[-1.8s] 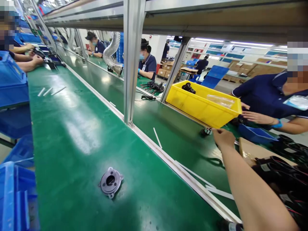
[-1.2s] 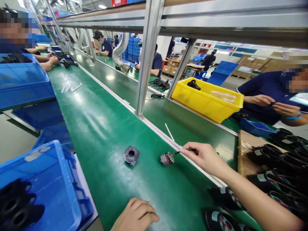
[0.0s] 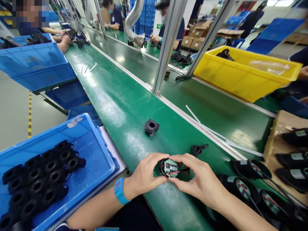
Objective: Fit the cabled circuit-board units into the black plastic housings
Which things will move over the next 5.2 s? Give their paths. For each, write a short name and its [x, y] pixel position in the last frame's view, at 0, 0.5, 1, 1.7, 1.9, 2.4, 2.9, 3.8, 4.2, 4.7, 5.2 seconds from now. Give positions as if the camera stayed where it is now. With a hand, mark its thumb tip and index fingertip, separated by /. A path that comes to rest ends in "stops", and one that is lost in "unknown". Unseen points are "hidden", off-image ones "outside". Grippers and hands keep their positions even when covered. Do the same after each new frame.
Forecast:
cabled circuit-board unit: [170, 167] [159, 180] [157, 180] [158, 181] [157, 181] [156, 178] [173, 163] [170, 165] [166, 171] [151, 157] [150, 155]
black plastic housing: [152, 127] [152, 127] [152, 127] [152, 127] [152, 127] [152, 127] [154, 127] [162, 167] [159, 169] [151, 159] [149, 156]
left hand: [171, 179]/[167, 156] [162, 189]/[161, 174] [161, 190]/[159, 172] [159, 189]/[160, 172] [160, 189]/[159, 173] [162, 195]/[150, 156] [158, 136]/[154, 127] [172, 187]/[162, 155] [163, 177]/[160, 157] [159, 172]/[151, 150] [155, 171]/[147, 148]
right hand: [171, 175]/[169, 159] [162, 191]/[162, 177] [160, 189]/[161, 177] [160, 189]/[161, 177] [160, 189]/[161, 177] [161, 187]/[161, 174] [174, 170]/[176, 159] [173, 173]/[173, 160] [168, 178]/[167, 162] [190, 163]/[190, 163] [191, 170]/[187, 162]

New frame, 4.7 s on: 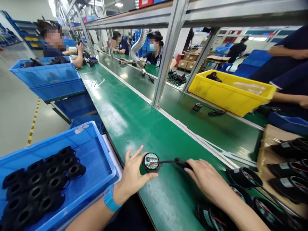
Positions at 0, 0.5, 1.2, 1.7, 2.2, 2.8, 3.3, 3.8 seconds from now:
cabled circuit-board unit: [151, 162] [149, 159] [150, 163] [152, 166] [170, 172] [205, 180] outside hidden
black plastic housing: [151, 163] [149, 160] [149, 164] [151, 166] [169, 173] [203, 181] outside hidden
left hand: [158, 175]/[151, 155] [155, 174]/[147, 153] [155, 175]/[149, 156] [156, 180]/[152, 159] [173, 189]/[168, 164] [201, 192]/[203, 168] [214, 174]/[213, 153] [196, 160]/[193, 152]
right hand: [187, 168]/[187, 168] [186, 171]/[183, 165] [185, 169]/[183, 165] [196, 175]/[195, 170] unknown

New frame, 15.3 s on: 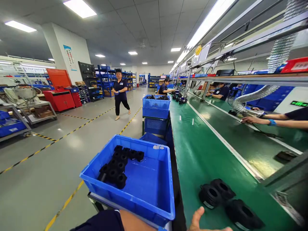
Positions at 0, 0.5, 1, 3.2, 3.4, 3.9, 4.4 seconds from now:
black plastic housing: [243, 216] [243, 216] [243, 216] [243, 216] [243, 216] [246, 214] outside

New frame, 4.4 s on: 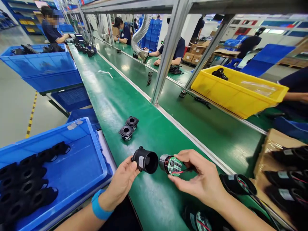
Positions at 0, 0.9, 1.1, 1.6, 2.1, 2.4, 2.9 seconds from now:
cabled circuit-board unit: [172, 166] [162, 170] [151, 168] [145, 164] [133, 161] [136, 163] [143, 170]
black plastic housing: [145, 160] [150, 171] [145, 169] [143, 166] [137, 160] [139, 161] [143, 169]
left hand: [136, 160]/[140, 157] [155, 190]/[142, 161] [155, 196]/[141, 153] [150, 181]/[144, 158] [144, 179]/[138, 153] [145, 177]/[139, 153] [149, 182]/[143, 157]
right hand: [171, 173]/[177, 163] [158, 180]/[164, 168] [148, 176]/[153, 164] [178, 173]/[178, 168] [176, 178]/[172, 166] [173, 178]/[168, 165] [174, 177]/[169, 164]

